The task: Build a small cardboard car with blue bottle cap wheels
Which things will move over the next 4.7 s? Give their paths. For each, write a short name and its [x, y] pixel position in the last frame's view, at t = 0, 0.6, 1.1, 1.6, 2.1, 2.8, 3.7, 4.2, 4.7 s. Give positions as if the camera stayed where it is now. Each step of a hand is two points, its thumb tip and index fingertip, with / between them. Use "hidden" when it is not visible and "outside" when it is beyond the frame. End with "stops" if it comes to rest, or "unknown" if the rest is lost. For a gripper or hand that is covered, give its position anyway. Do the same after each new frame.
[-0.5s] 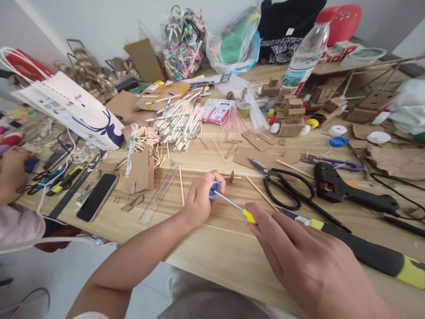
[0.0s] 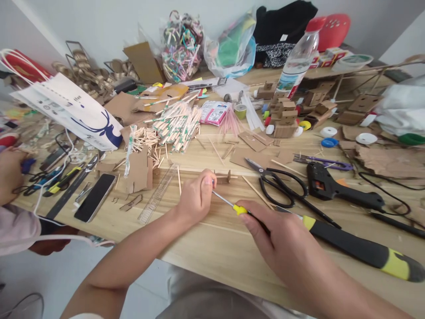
left hand: [210, 173]/[212, 191] [212, 176]/[212, 192] [213, 177]/[214, 194] [215, 179]/[214, 196] [216, 180]/[215, 198] [215, 181]/[216, 199] [213, 181]/[216, 199] [218, 181]/[216, 198] [216, 182]/[216, 199]
right hand: [239, 208]/[233, 220] [239, 206]/[227, 223] [240, 205]/[228, 225] [240, 205]/[228, 230] [241, 205]/[232, 230] [243, 212]/[235, 220] [242, 213]/[231, 222] stops

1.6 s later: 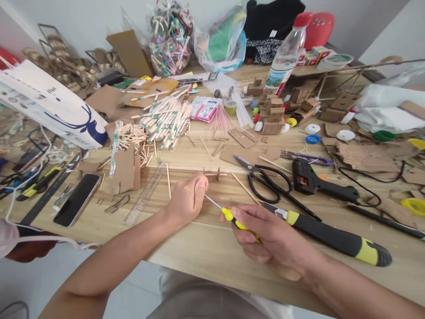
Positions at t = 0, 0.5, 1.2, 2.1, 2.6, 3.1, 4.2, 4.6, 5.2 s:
right hand: [228, 203]/[216, 228] [228, 203]/[220, 228] [231, 210]/[223, 218] [229, 211]/[220, 220] [230, 211]/[220, 217] [229, 211]/[219, 218] [229, 213]/[221, 216] [225, 212]/[218, 218] [226, 211]/[217, 222]

